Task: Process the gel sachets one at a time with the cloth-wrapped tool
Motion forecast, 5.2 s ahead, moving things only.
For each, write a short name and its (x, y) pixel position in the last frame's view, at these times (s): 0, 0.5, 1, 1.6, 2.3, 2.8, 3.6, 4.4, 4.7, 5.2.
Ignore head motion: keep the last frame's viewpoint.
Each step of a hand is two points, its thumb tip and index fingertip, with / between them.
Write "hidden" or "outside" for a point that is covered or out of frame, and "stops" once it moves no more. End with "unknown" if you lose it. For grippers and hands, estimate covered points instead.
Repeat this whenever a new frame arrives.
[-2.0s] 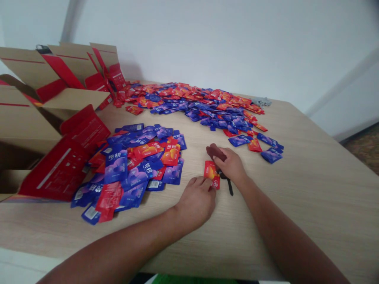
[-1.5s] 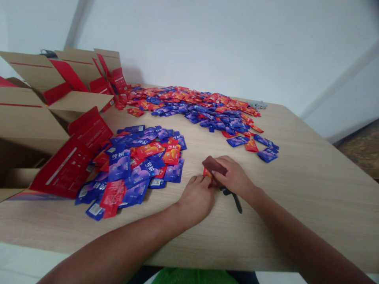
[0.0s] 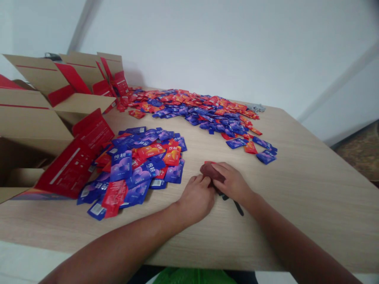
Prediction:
brown cloth-wrapped tool with black strap: (213, 172) (216, 158) (217, 158) (213, 175) (219, 155) (220, 158) (215, 163) (219, 171) (214, 175) (214, 156)
red-orange gel sachet: (210, 164) (211, 173) (211, 173) (209, 165) (211, 173) (219, 188) (212, 180) stops
left hand: (214, 195)/(213, 193) (213, 195)/(211, 195) (213, 195)/(212, 195) (214, 195)/(214, 194) (214, 199)/(213, 197) (210, 192)/(217, 186) (218, 197)/(212, 188) (218, 196)/(213, 189) (218, 195)/(213, 193) (218, 196)/(211, 193)
right hand: (215, 177)/(209, 165) (214, 163)/(211, 155) (216, 162)/(214, 153) (215, 182)/(208, 170) (218, 159)/(216, 150) (218, 161)/(217, 152) (216, 167)/(212, 160) (219, 176)/(214, 166) (218, 180)/(209, 171) (213, 160)/(212, 151)

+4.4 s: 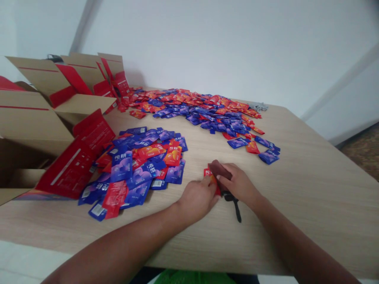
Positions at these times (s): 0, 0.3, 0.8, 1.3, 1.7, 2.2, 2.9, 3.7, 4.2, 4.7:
brown cloth-wrapped tool with black strap: (220, 171) (216, 175) (216, 157) (220, 168) (214, 171) (214, 159) (211, 174) (212, 159) (216, 178) (210, 165)
red-orange gel sachet: (212, 179) (213, 181) (212, 179) (212, 180) (215, 184) (212, 178) (212, 179) (212, 179) (210, 168) (212, 179)
right hand: (220, 176)/(215, 167) (219, 181)/(210, 171) (215, 160)/(213, 151) (219, 172)/(213, 164) (215, 176)/(208, 167) (212, 163)/(211, 154) (215, 179)/(205, 173) (211, 164)/(209, 157) (219, 184)/(208, 174) (212, 168)/(207, 161)

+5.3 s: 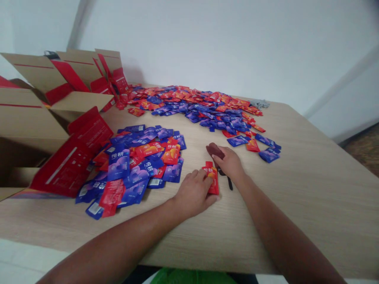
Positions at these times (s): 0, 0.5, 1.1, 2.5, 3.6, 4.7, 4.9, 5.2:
brown cloth-wrapped tool with black strap: (216, 151) (216, 152) (217, 152) (218, 153) (216, 156) (205, 176) (203, 192) (224, 175)
red-orange gel sachet: (211, 177) (211, 173) (207, 158) (142, 143) stops
purple gel sachet: (237, 140) (237, 140) (237, 140) (237, 140) (237, 140) (226, 145) (217, 151) hidden
left hand: (219, 198)/(213, 183) (220, 192)/(215, 174) (199, 171)/(203, 156) (127, 130)/(128, 123) (205, 150)/(208, 144) (220, 154)/(216, 155) (210, 163)/(211, 160) (217, 192)/(211, 181)
right hand: (214, 156)/(214, 148) (214, 156)/(214, 148) (214, 155)/(214, 150) (215, 156)/(215, 149) (214, 160)/(213, 152) (208, 182)/(204, 177) (210, 198)/(207, 196) (225, 180)/(219, 176)

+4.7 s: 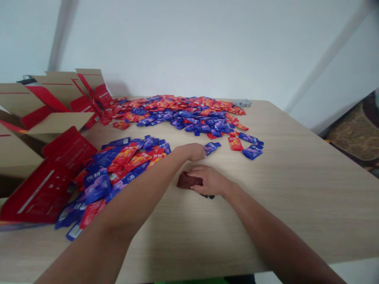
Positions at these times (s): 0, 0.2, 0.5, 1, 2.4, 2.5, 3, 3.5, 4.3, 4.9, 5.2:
brown cloth-wrapped tool with black strap: (190, 181) (188, 198) (204, 179) (195, 177) (200, 164) (204, 161) (194, 173) (203, 163) (199, 167) (206, 159) (198, 168)
purple gel sachet: (211, 148) (202, 155) hidden hidden (196, 179) (196, 178) (199, 189) (196, 179) (197, 183) (197, 178) (198, 185)
left hand: (205, 158)/(202, 159) (195, 167)/(197, 164) (203, 196)/(197, 186) (202, 201)/(202, 200) (196, 194)/(200, 196) stops
right hand: (194, 187)/(189, 183) (195, 204)/(192, 202) (204, 184)/(199, 180) (198, 182)/(190, 176) (203, 169)/(196, 159) (206, 165)/(201, 156) (200, 177)/(191, 168) (204, 168)/(199, 159) (201, 172)/(194, 163) (207, 164)/(204, 154) (200, 174)/(192, 164)

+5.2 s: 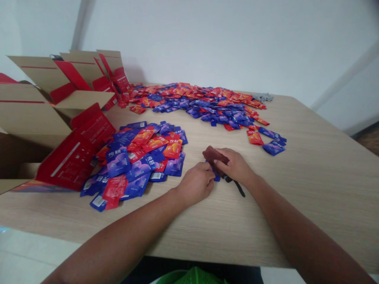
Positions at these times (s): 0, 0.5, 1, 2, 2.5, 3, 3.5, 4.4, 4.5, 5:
brown cloth-wrapped tool with black strap: (216, 156) (221, 151) (214, 158) (215, 156) (220, 152) (219, 154) (222, 151) (217, 155) stops
left hand: (212, 180)/(216, 183) (211, 180)/(214, 183) (212, 180)/(215, 183) (212, 180)/(215, 183) (212, 180)/(214, 183) (216, 189)/(226, 184) (213, 176)/(209, 170) stops
right hand: (217, 162)/(210, 152) (222, 156)/(218, 147) (216, 163)/(208, 153) (216, 162)/(210, 152) (221, 156)/(217, 148) (220, 158)/(216, 148) (223, 155)/(219, 144) (218, 160)/(213, 152) stops

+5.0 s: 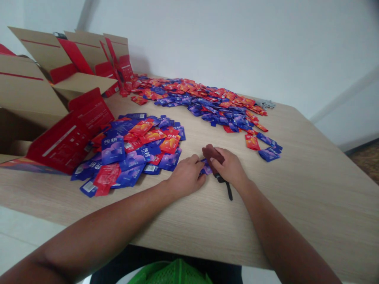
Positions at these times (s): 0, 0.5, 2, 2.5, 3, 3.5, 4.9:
right hand: (214, 159)/(211, 150) (212, 161)/(208, 152) (212, 162)/(209, 152) (212, 161)/(210, 151) (213, 161)/(211, 154) (211, 163)/(207, 154) (211, 164)/(206, 156)

